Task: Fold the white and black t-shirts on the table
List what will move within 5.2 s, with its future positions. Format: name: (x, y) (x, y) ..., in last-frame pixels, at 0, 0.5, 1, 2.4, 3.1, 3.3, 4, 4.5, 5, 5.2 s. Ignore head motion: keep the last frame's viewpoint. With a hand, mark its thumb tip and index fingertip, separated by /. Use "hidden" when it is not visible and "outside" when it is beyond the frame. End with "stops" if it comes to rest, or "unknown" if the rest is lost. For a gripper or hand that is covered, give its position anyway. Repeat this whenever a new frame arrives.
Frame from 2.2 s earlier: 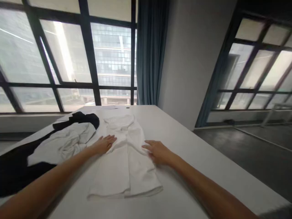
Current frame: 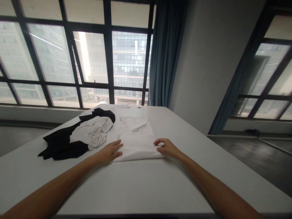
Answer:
white t-shirt: (137, 140) (137, 141) (138, 136) (138, 149) (136, 145) (135, 145) (132, 143) (183, 133) (202, 141) (204, 143)
left hand: (122, 154)/(123, 145) (119, 143)/(119, 139) (122, 130)/(123, 128) (116, 147)/(116, 149) (130, 150)/(131, 142) (129, 150)/(131, 142) (124, 141)/(126, 136) (121, 144)/(123, 142) (111, 137)/(110, 134) (94, 130)/(92, 130)
right hand: (157, 150)/(154, 145) (155, 143)/(156, 135) (154, 132)/(154, 128) (162, 140)/(161, 143) (144, 147)/(143, 141) (142, 151)/(141, 141) (137, 156)/(134, 146) (173, 137)/(176, 135) (186, 134)/(192, 136) (178, 132)/(182, 133)

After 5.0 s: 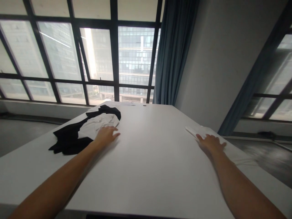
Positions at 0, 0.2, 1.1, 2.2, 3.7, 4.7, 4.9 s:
white t-shirt: (99, 125) (104, 128) (153, 141) (147, 137) (145, 144) (143, 154) (143, 139)
left hand: (119, 134)/(117, 131) (102, 126)/(100, 126) (122, 131)/(124, 131) (113, 127)/(111, 127) (119, 147)/(121, 137) (126, 140)/(125, 130) (127, 127)/(126, 122)
right hand: (197, 134)/(203, 136) (188, 131)/(192, 133) (172, 136)/(171, 138) unknown

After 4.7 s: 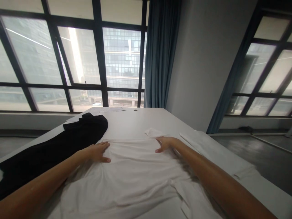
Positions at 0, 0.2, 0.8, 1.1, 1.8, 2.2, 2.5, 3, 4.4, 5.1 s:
white t-shirt: (133, 176) (133, 156) (134, 148) (138, 148) (143, 151) (141, 155) (141, 156) (141, 164) (139, 159) (143, 161)
left hand: (110, 160)/(111, 144) (113, 141)/(113, 134) (107, 140)/(107, 137) (101, 167)/(103, 158) (87, 164)/(90, 162) (81, 187)/(86, 177) (83, 176)/(82, 174) (75, 187)/(82, 179) (103, 131)/(102, 132) (98, 163)/(98, 163)

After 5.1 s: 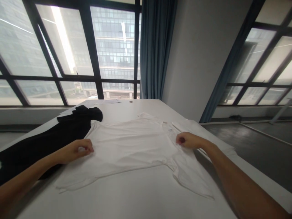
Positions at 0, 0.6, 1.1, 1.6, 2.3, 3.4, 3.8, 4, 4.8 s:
white t-shirt: (135, 148) (132, 148) (132, 138) (131, 141) (133, 145) (128, 145) (130, 149) (128, 153) (127, 142)
right hand: (183, 146)/(178, 145) (190, 157)/(191, 160) (172, 134)/(173, 133) (183, 146)/(178, 138) (188, 146)/(179, 138) (163, 140)/(162, 136) (159, 148)/(158, 139) (154, 133)/(156, 132) (157, 115)/(155, 113)

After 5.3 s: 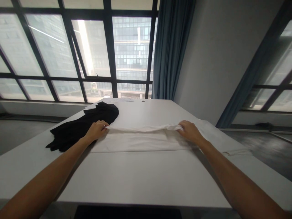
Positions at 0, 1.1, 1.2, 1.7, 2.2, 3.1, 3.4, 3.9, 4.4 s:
white t-shirt: (142, 138) (130, 135) (130, 135) (137, 130) (149, 135) (149, 133) (150, 133) (149, 136) (152, 152)
right hand: (177, 130)/(177, 130) (157, 119)/(158, 116) (153, 120)/(155, 119) (150, 120)/(151, 118) (158, 135)/(157, 131) (146, 149)/(143, 147) (147, 142)/(146, 143) (151, 141)/(151, 139) (157, 136)/(156, 132)

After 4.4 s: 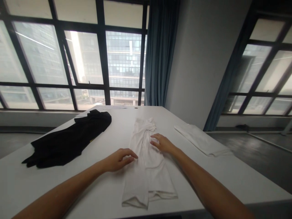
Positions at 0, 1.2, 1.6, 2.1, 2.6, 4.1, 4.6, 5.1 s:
white t-shirt: (146, 158) (140, 153) (140, 150) (139, 144) (139, 144) (139, 140) (139, 138) (140, 143)
left hand: (134, 158)/(137, 158) (126, 120)/(126, 122) (138, 142)/(135, 136) (135, 126)/(133, 122) (136, 137)/(136, 133) (139, 150)/(133, 158) (142, 164)/(144, 161) (125, 164)/(130, 163)
right hand: (150, 142)/(149, 138) (148, 123)/(146, 122) (140, 140)/(142, 135) (139, 125)/(141, 122) (142, 138)/(144, 133) (143, 164)/(142, 164) (148, 168)/(149, 166) (162, 156)/(152, 155)

